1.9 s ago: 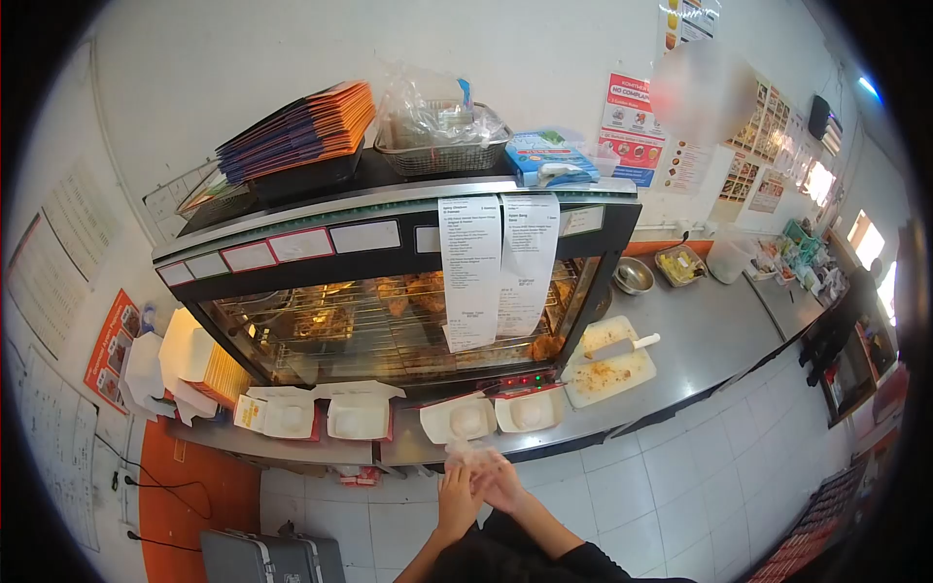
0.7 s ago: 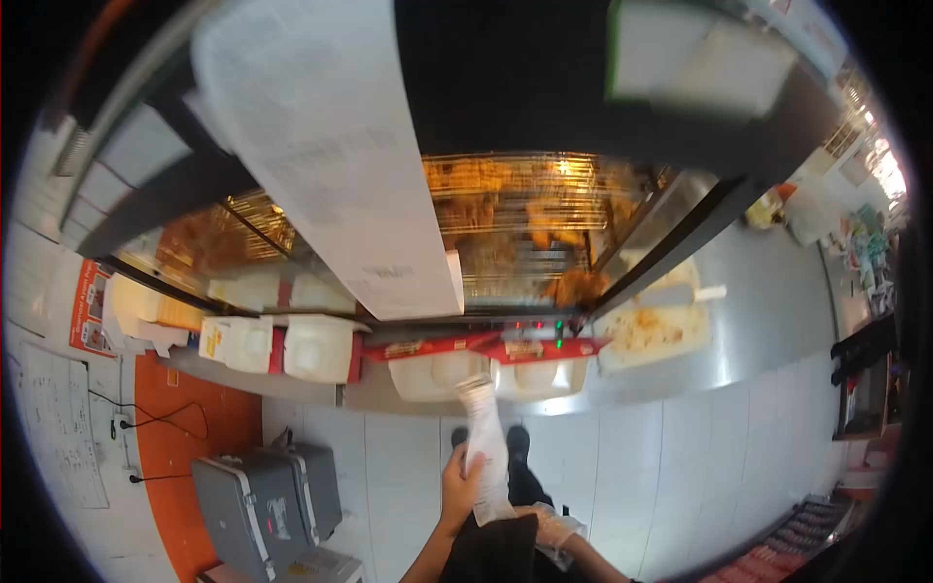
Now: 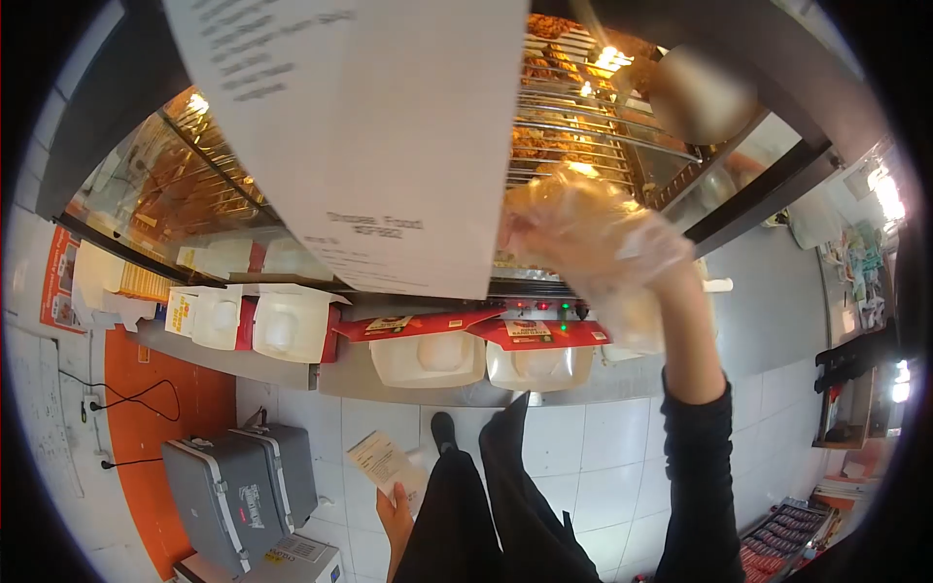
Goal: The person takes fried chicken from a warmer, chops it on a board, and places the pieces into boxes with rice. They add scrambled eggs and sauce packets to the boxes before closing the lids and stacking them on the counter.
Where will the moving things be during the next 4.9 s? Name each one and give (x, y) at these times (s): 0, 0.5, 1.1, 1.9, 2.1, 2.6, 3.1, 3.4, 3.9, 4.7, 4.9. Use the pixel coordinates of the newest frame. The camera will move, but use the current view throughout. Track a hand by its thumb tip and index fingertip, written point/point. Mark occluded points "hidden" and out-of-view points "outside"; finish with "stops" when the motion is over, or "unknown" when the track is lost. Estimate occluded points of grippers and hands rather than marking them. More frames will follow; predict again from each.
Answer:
long printed order receipt: (388, 466) (388, 478) (426, 460) hidden hidden hidden hidden hidden hidden (439, 456) (437, 459)
fried chicken piece: hidden hidden hidden hidden hidden hidden hidden (475, 149) (516, 165) (697, 305) (663, 300)
left hand: (398, 485)/(391, 472) (389, 500)/(381, 489) (418, 491)/(413, 482) unknown
right hand: (546, 216)/(537, 184) (495, 165)/(493, 128) (470, 137)/(470, 108) (496, 119)/(502, 99) (483, 115)/(491, 99) (472, 114)/(483, 103) (472, 120)/(485, 112) (484, 148)/(490, 136) (564, 151)/(555, 127) (685, 300)/(697, 285) (676, 297)/(693, 279)

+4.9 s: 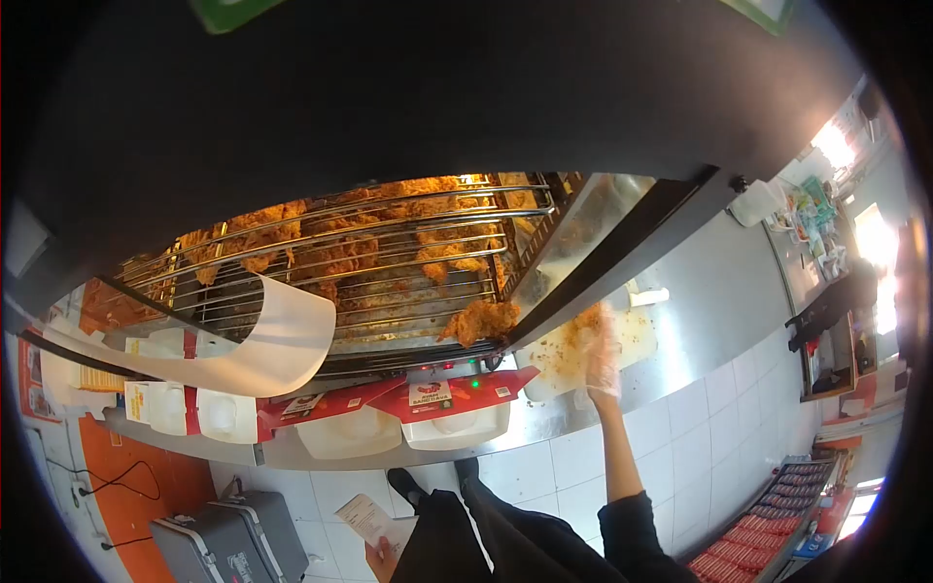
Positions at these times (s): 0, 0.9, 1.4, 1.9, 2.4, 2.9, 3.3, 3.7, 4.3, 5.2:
long printed order receipt: (370, 523) (357, 533) (350, 546) (320, 546) (270, 512) (325, 509) (399, 506) (461, 486) (430, 401) (499, 406)
red-lidded takeaway box with rice: (456, 415) (456, 415) (456, 415) (456, 415) (456, 415) (456, 415) (456, 415) (456, 415) (472, 412) (521, 412)
fried chicken piece: hidden hidden hidden (309, 257) (497, 280) (654, 304) (647, 294) stops
black stone pestle: hidden hidden hidden hidden hidden hidden (522, 278) (604, 253) (645, 277) (583, 280)
left hand: (377, 536)/(369, 528) (374, 548)/(363, 539) (355, 556)/(352, 548) (326, 555)/(323, 547) (279, 530)/(276, 518) (333, 521)/(315, 510) (412, 521)/(398, 511) (477, 501)/(469, 494) (475, 415)/(479, 401) (493, 438)/(492, 425)
right hand: (590, 331)/(607, 309) (328, 231)/(328, 199) (356, 246)/(360, 219) (341, 242)/(348, 220) (371, 410)/(380, 388) (641, 313)/(653, 298) (532, 290)/(535, 264) (607, 259)/(613, 241) (639, 272)/(652, 264) (577, 283)/(585, 282)

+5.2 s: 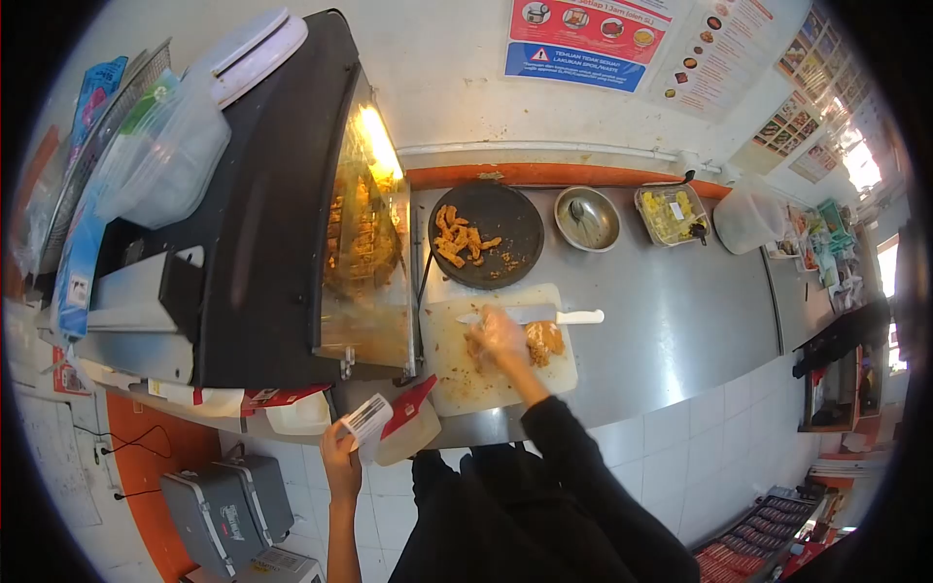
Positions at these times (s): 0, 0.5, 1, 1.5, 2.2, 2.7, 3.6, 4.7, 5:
long printed order receipt: (366, 421) (290, 467) (315, 472) (393, 454) (365, 434) (377, 424) (265, 446) (243, 433) (238, 429)
fried chicken piece: (481, 347) (481, 347) (481, 347) (486, 344) (443, 411) (415, 407) (410, 419) stops
fried chicken piece: (544, 341) (544, 341) (544, 341) (544, 341) (544, 341) (544, 341) (443, 434) (281, 420) hidden
black stone pestle: (488, 319) (493, 320) (445, 352) (452, 362) stops
left hand: (357, 442)/(358, 433) (298, 481)/(286, 475) (322, 487)/(310, 479) (377, 463)/(375, 457) (357, 442)/(352, 438) (364, 435)/(360, 431) (283, 451)/(284, 444) (259, 447)/(261, 438) (295, 415)/(300, 403)
right hand: (473, 325)/(488, 322) (483, 311)/(500, 298) (436, 357)/(448, 341) (489, 360)/(461, 341) (446, 425)/(434, 400) (400, 434)/(403, 412) (464, 419)/(437, 412) (290, 428)/(298, 418) (356, 460)/(359, 455)

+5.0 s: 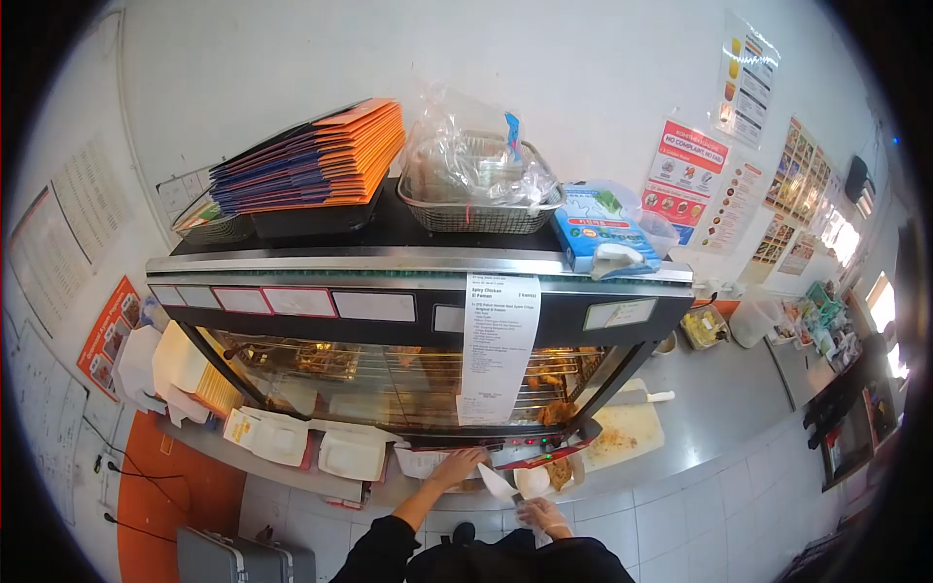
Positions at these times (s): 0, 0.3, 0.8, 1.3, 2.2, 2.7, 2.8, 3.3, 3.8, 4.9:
long printed order receipt: (496, 350) (496, 350) (496, 350) (496, 350) (443, 442) (448, 457) (444, 459) (373, 458) (258, 429) (260, 437)
fried chicken wing piece: hidden hidden hidden hidden hidden (532, 373) (530, 370) (525, 359) (429, 463) hidden
left hand: (473, 468)/(481, 456) (472, 469)/(483, 450) (449, 497)/(455, 478) (446, 483)/(422, 460) (443, 465)/(421, 447) (443, 477)/(424, 451) (437, 479)/(422, 455) (374, 472)/(360, 443) (268, 440)/(266, 412) (256, 426)/(262, 403)
right hand: (527, 504)/(524, 503) (540, 512)/(539, 508) (513, 452)/(532, 424) (482, 409)/(500, 388) (525, 409)/(520, 396) (514, 350)/(517, 341) (511, 351)/(515, 340) (510, 360)/(522, 341) (421, 472)/(425, 457) (304, 463)/(308, 462)

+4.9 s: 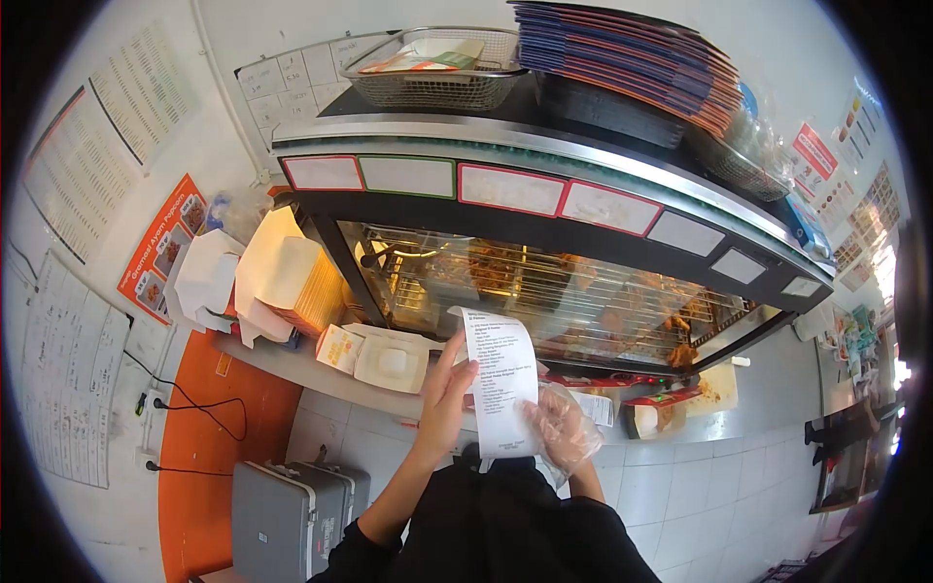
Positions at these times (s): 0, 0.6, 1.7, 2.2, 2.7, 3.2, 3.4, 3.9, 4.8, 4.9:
long printed order receipt: (503, 383) (580, 376) (665, 396) (716, 408) (708, 432) (676, 454) (634, 467) (637, 474) (644, 489) (636, 491)
dark fried chicken piece: hidden hidden hidden hidden hidden (737, 284) (737, 284) (726, 302) (705, 337) (685, 361)
left hand: (472, 365)/(467, 331) (574, 368)/(554, 326) (663, 384)/(654, 359) (674, 436)/(683, 423) (678, 500)/(686, 506) (645, 528)/(655, 530) (612, 543)/(619, 545) unknown
right hand: (525, 407)/(518, 403) (599, 401)/(592, 391) (675, 428)/(663, 422) (717, 382)/(696, 390) (713, 311)/(723, 296) stops

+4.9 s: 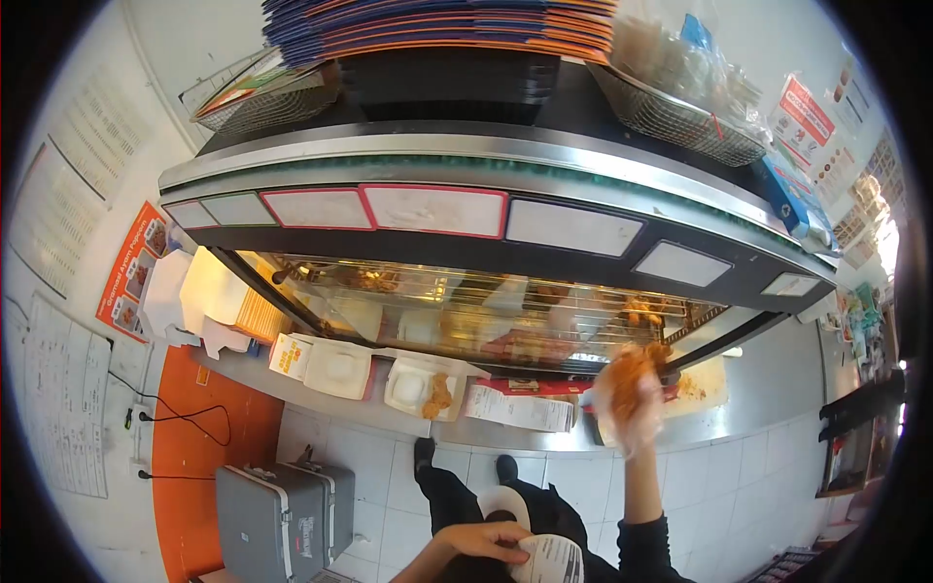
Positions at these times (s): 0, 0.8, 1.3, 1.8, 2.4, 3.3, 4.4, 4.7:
long printed order receipt: (519, 410) (519, 410) (519, 410) (519, 410) (535, 412) (701, 439) (797, 357) (803, 363)
long printed order receipt: (532, 542) (306, 395) (383, 348) (402, 387) (529, 436) (729, 435) (823, 359) (826, 356)
red-lidded takeaway box with rice: (612, 423) (612, 423) (612, 423) (612, 423) (611, 416) (742, 449) (809, 360) (809, 360)
red-lidded takeaway box with rice: (528, 391) (528, 391) (528, 391) (528, 391) (541, 394) (671, 411) (781, 352) (781, 352)
fried chicken piece: (639, 420) (639, 420) (639, 420) (639, 420) (621, 419) hidden (814, 361) (814, 361)
fried chicken piece: hidden hidden hidden hidden (531, 386) hidden (782, 356) (782, 356)
dark fried chicken piece: (630, 379) (422, 377) (358, 371) (358, 371) (358, 371) hidden hidden hidden
left hand: (522, 560)/(542, 554) (318, 389)/(329, 390) (395, 344)/(404, 334) (389, 390)/(392, 387) (515, 424)/(514, 416) (699, 424)/(688, 421) (802, 355)/(798, 355) (810, 364)/(806, 365)
right hand: (639, 376)/(621, 354) (343, 380)/(359, 373) (428, 423)/(465, 404) (590, 444)/(598, 443) (577, 407)/(577, 405) (735, 436)/(735, 436) (812, 356)/(808, 358) (809, 359)/(803, 361)

